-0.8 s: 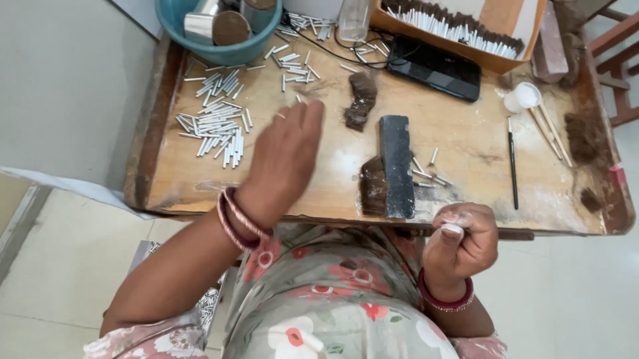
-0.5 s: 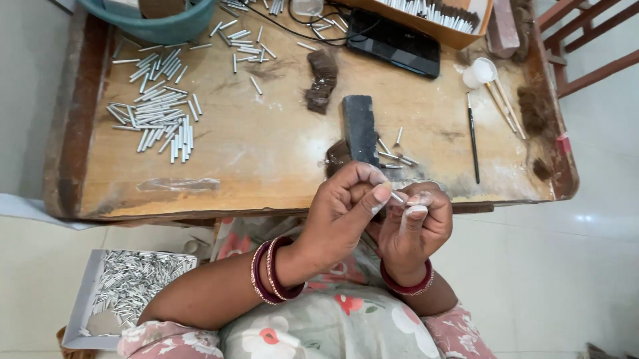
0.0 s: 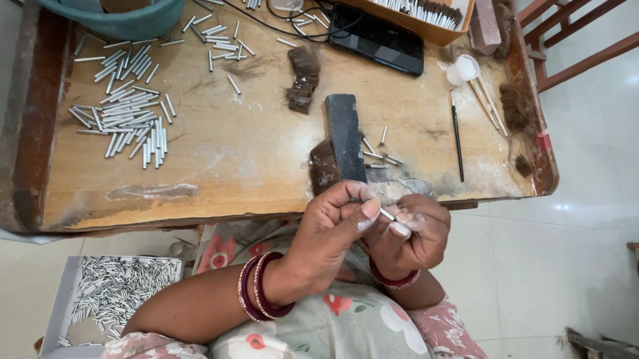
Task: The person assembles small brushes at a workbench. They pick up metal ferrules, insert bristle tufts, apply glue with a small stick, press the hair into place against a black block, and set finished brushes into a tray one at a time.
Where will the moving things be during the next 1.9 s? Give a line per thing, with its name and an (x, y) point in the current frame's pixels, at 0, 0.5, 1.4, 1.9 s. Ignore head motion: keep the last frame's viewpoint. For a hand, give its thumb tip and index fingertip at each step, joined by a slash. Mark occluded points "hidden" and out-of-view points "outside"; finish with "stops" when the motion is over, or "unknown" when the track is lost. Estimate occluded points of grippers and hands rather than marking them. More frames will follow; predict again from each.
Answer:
small silver metal ferrule: (387, 213) (383, 225) (374, 230) hidden
left hand: (370, 207)/(375, 207) (366, 222)/(368, 220) (364, 230)/(366, 226) (356, 222)/(358, 213)
right hand: (398, 226)/(409, 217) (394, 223)/(405, 225) (376, 225)/(388, 224) (370, 217)/(377, 215)

